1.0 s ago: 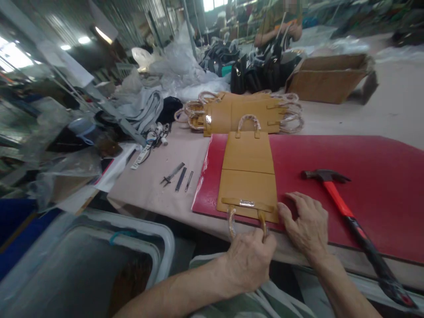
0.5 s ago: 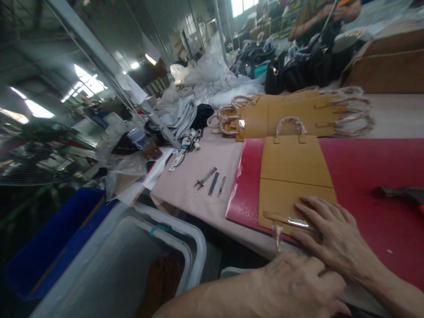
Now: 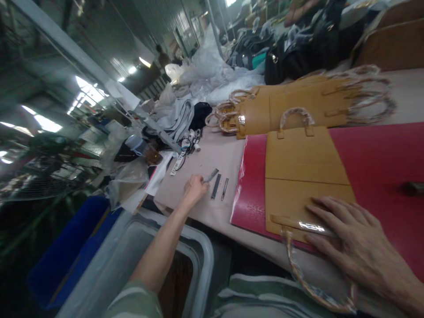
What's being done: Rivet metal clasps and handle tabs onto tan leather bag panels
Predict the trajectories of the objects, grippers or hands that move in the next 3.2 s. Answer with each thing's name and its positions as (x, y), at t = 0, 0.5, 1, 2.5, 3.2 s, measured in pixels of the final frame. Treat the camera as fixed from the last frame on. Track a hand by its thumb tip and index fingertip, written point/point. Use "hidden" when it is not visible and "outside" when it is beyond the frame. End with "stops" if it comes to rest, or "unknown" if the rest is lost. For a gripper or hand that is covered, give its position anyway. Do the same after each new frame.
two-pronged metal punch: (210, 178) (206, 177) (245, 192) (264, 201) (267, 211)
left hand: (207, 183)/(204, 181) (210, 183)/(204, 184) (256, 200)/(256, 197) (276, 211)/(278, 211) (277, 217)/(280, 217)

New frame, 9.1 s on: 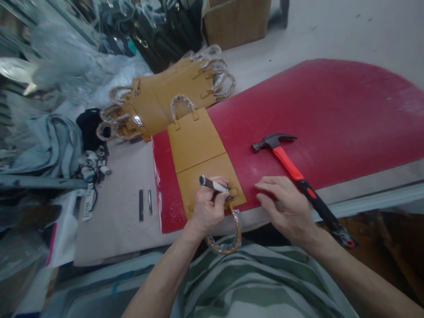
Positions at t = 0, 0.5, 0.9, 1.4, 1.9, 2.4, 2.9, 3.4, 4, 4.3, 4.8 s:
claw hammer with red and black handle: (298, 178) (299, 180) (292, 184) (386, 170) (303, 231) (328, 174) (283, 168) stops
two-pronged metal punch: (214, 185) (221, 189) (222, 189) (227, 183) (230, 191) (230, 187) (219, 187) (163, 198) (119, 207) stops
left hand: (225, 191)/(228, 189) (229, 193)/(230, 191) (231, 194)/(233, 192) (233, 194)/(236, 192) (233, 195)/(236, 194) (233, 195)/(238, 192) (229, 189)/(229, 188) unknown
right hand: (262, 194)/(256, 188) (296, 190)/(299, 181) (285, 189)/(285, 184) (330, 181)/(341, 197) (311, 240)/(340, 244) (308, 182)/(328, 198) (241, 192)/(239, 177) (239, 194)/(237, 178) (235, 197)/(229, 190) (230, 198)/(227, 199) (231, 200)/(234, 207)

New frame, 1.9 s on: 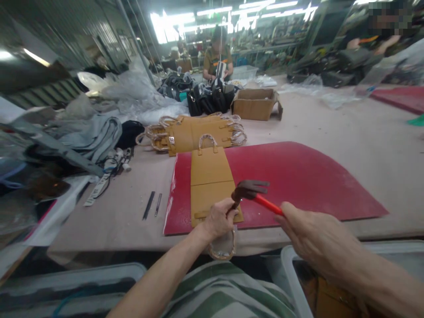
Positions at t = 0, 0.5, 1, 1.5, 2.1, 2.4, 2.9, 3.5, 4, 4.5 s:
claw hammer with red and black handle: (282, 212) (295, 195) (272, 197) stops
two-pronged metal punch: (235, 204) (236, 201) (228, 199) (179, 199) (131, 199) stops
flat dark metal punch: (149, 205) (149, 205) (149, 205) (149, 205) (149, 205) (149, 205) (149, 205) (149, 205) (147, 203) (139, 205)
right hand: (284, 212)/(298, 223) (286, 197)/(296, 211) (240, 210)/(240, 199) (238, 212)/(238, 200) (235, 212)/(231, 207) (230, 214)/(227, 214) (231, 215)/(233, 222) (233, 213)/(227, 216) (227, 213)/(226, 216) (228, 214)/(227, 217)

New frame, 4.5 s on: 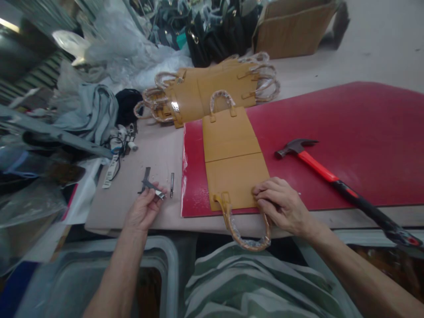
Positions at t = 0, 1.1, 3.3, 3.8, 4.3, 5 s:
claw hammer with red and black handle: (333, 179) (333, 179) (329, 193) (341, 211) (330, 216) (279, 175)
flat dark metal punch: (154, 189) (222, 193) (233, 190) (235, 189) (237, 189) (233, 192)
left hand: (159, 189)/(157, 186) (229, 195)/(228, 192) (237, 195)/(239, 193) stops
right hand: (260, 200)/(259, 204) (261, 198)/(259, 202) (324, 181)/(323, 199) (337, 231)/(349, 238) (333, 227)/(343, 233) (267, 181)/(276, 180)

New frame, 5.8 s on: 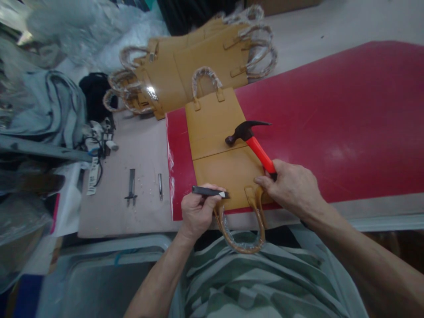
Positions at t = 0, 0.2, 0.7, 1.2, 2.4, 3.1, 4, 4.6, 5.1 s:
claw hammer with red and black handle: (272, 170) (271, 170) (270, 169) (269, 168) hidden (320, 170) (314, 171) stops
flat dark metal punch: (210, 192) (213, 193) (221, 193) (229, 197) (235, 191) (233, 194) (137, 173) (148, 188) (148, 188)
thin round silver punch: (160, 185) (160, 185) (160, 185) (160, 185) (160, 185) (160, 185) (160, 185) (160, 178) (214, 188)
left hand: (217, 194)/(218, 190) (220, 195)/(221, 191) (229, 195)/(230, 192) (233, 197)/(237, 193) (235, 196)/(240, 192) (237, 196)/(240, 191) (145, 182)/(146, 181) (163, 182)/(160, 187) (215, 185)/(209, 176)

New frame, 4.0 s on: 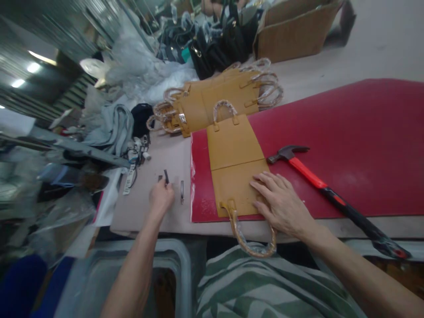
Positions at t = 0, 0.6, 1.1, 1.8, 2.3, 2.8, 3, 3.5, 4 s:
claw hammer with red and black handle: (321, 185) (321, 185) (321, 185) (321, 185) (322, 187) (345, 202) (307, 223) (297, 220) (315, 181)
flat dark metal punch: (166, 178) (173, 192) stops
thin round silver punch: (182, 192) (183, 185) (229, 192) (237, 195) (241, 198) stops
left hand: (170, 187)/(171, 186) (184, 188)/(182, 192) (231, 189)/(225, 183) (239, 194)/(241, 195) (244, 199)/(246, 200) stops
right hand: (257, 200)/(252, 185) (256, 199)/(252, 185) (258, 200)/(252, 186) (257, 201)/(253, 188) (314, 187)/(316, 185) (310, 206)/(330, 220) (306, 226)/(329, 241) (305, 227)/(324, 238) (306, 180)/(310, 183)

